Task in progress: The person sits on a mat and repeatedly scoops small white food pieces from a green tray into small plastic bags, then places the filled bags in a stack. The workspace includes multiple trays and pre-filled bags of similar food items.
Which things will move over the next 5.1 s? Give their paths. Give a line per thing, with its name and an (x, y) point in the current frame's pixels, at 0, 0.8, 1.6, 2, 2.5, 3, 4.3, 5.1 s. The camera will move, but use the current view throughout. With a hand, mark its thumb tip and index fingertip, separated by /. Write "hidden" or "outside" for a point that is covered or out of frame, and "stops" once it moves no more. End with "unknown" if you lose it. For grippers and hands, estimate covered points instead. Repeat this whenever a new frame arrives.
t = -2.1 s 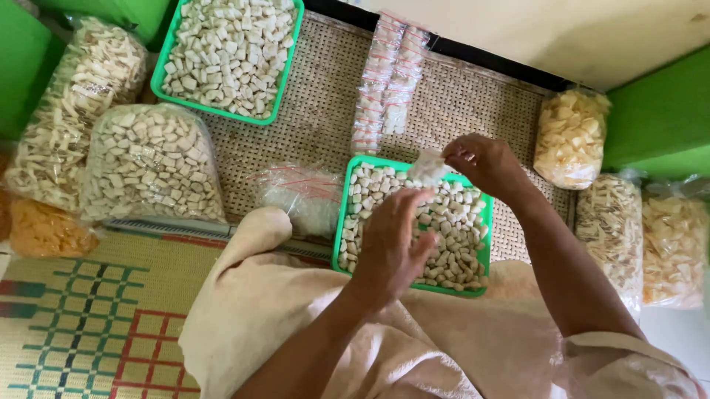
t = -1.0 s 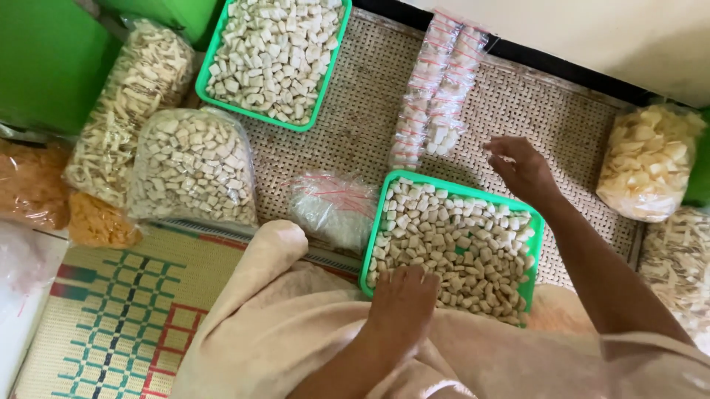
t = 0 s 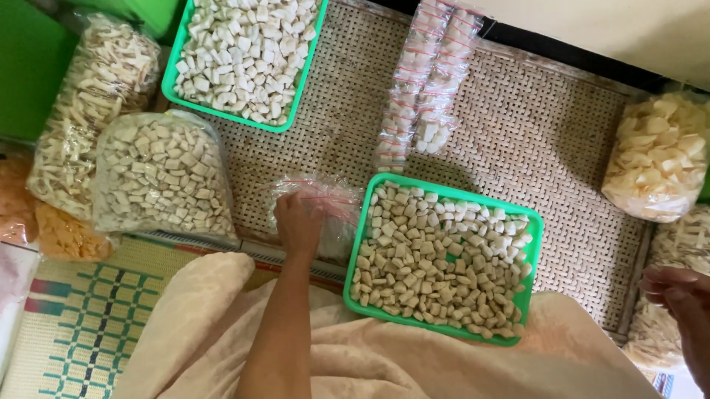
small clear zip bag with red seal: hidden (286, 211) (421, 238) (474, 275) (473, 296) (483, 322) (457, 280) (441, 278)
left hand: (320, 208)/(305, 197) (279, 211)/(285, 212) (417, 242)/(412, 248) (475, 298)/(463, 311) (482, 324)/(487, 275) (502, 344)/(476, 317) (435, 273)/(439, 268) (438, 263)/(438, 267)
right hand: (674, 287)/(654, 273) (655, 287)/(649, 284) (539, 313)/(533, 283) (496, 309)/(504, 281) (487, 308)/(485, 287) (570, 348)/(579, 323) (470, 285)/(478, 273) (463, 288)/(450, 277)

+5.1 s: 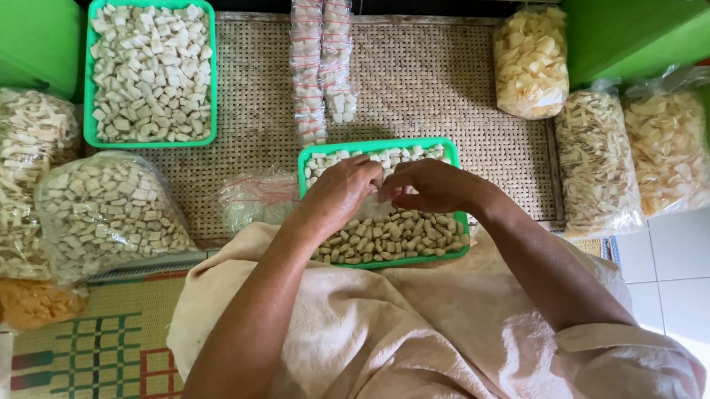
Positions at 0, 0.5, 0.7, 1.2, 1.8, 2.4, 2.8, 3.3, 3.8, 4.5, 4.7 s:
small clear zip bag with red seal: (377, 202) (375, 201) (369, 176) (360, 168) (372, 176) (363, 193) (369, 182) (372, 183) (357, 168) (354, 161) (354, 161)
small white food piece: hidden hidden hidden hidden (400, 144) (364, 182) (355, 195) (360, 197) (345, 182) stops
left hand: (371, 192)/(370, 192) (360, 188)/(360, 193) (341, 177)/(345, 181) (334, 172)/(344, 175) (349, 176)/(349, 180) (356, 183)/(352, 187) (355, 180)/(350, 183) (355, 178)/(350, 181) (333, 173)/(332, 176) (332, 169)/(336, 167) (333, 169)/(335, 168)
right hand: (396, 202)/(385, 199) (396, 193)/(380, 187) (405, 162)/(398, 153) (391, 202)/(391, 197) (397, 151)/(395, 137) (367, 180)/(365, 176) (390, 167)/(388, 144) (375, 198)/(378, 182) (402, 171)/(395, 169) (397, 194)/(391, 187) (398, 196)/(389, 185)

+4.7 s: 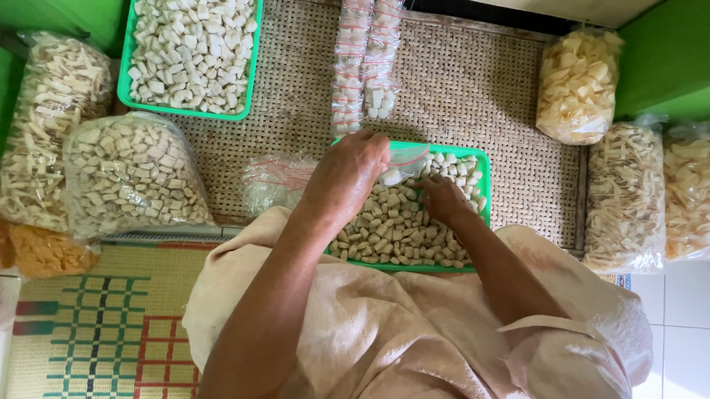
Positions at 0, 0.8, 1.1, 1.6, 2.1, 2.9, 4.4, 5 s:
small clear zip bag with red seal: (404, 162) (408, 170) (411, 173) (408, 184) (404, 184) (406, 182) (412, 162) (408, 160)
small white food piece: hidden hidden (438, 150) (411, 172) hidden hidden hidden hidden
left hand: (380, 167)/(383, 166) (384, 169)/(383, 174) (393, 173)/(390, 176) (399, 177)/(396, 176) (402, 177)/(397, 176) (400, 179)/(393, 181) (388, 164)/(389, 163) (385, 161)/(386, 162)
right hand: (424, 200)/(416, 188) (429, 178)/(430, 168) (441, 158)/(446, 134) (420, 173)/(416, 171) (426, 188)/(409, 182) (439, 184)/(423, 189) (443, 176)/(437, 162) (423, 197)/(422, 186)

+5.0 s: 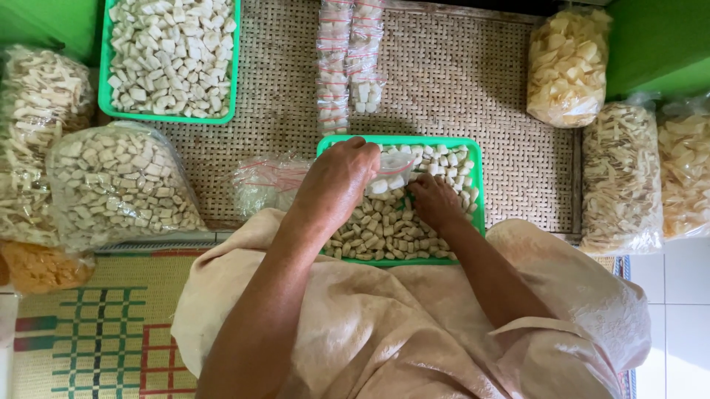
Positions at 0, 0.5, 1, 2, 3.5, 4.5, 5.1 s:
small clear zip bag with red seal: (390, 173) (393, 178) (390, 183) (392, 190) (389, 195) (405, 172) (403, 179)
left hand: (367, 175)/(368, 177) (371, 177)/(370, 182) (368, 181)/(366, 187) (377, 188)/(377, 184) (381, 190)/(379, 182) (379, 180)/(374, 181) (378, 184)/(374, 183)
right hand: (414, 200)/(413, 190) (414, 210)/(406, 202) (419, 207)/(415, 197) (411, 176)/(411, 160) (407, 176)/(405, 181) (427, 186)/(424, 163) (430, 212)/(424, 201)

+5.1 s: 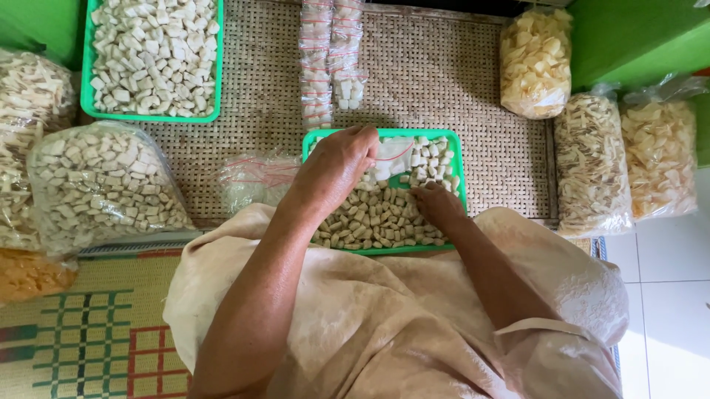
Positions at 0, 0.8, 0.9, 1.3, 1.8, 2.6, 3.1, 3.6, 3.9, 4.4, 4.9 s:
small clear zip bag with red seal: (392, 158) (388, 161) (388, 163) (386, 162) (383, 162) (384, 164) (384, 170) (382, 175) (382, 175) (391, 155) (385, 154)
small white food piece: hidden hidden hidden hidden hidden (409, 165) (400, 146) (385, 159) hidden hidden hidden
right hand: (419, 203)/(412, 193) (411, 193)/(405, 185) (409, 190)/(400, 181) (405, 196)/(402, 185) (404, 199)/(402, 193) (418, 168)/(411, 157) (399, 156)/(401, 135) (398, 160)/(388, 164) (394, 177)/(382, 156) (410, 162)/(403, 139) (442, 198)/(441, 197)

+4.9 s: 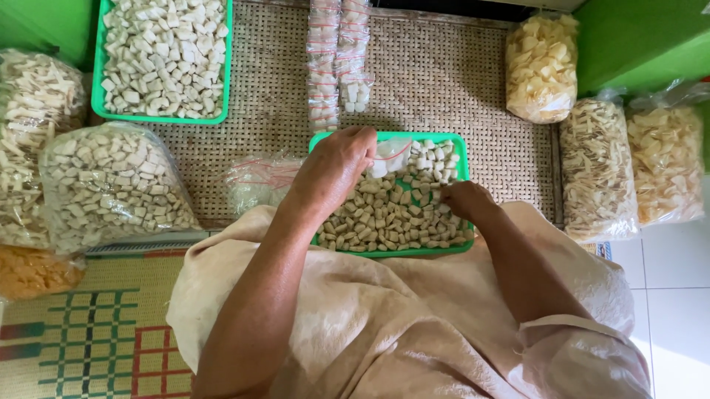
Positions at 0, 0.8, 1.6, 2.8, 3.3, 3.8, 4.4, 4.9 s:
right hand: (446, 201)/(444, 200) (412, 200)/(411, 191) (420, 166)/(422, 153) (401, 168)/(393, 136) (394, 168)/(394, 151) (408, 164)/(405, 139) (424, 192)/(420, 184) (421, 199)/(422, 196)

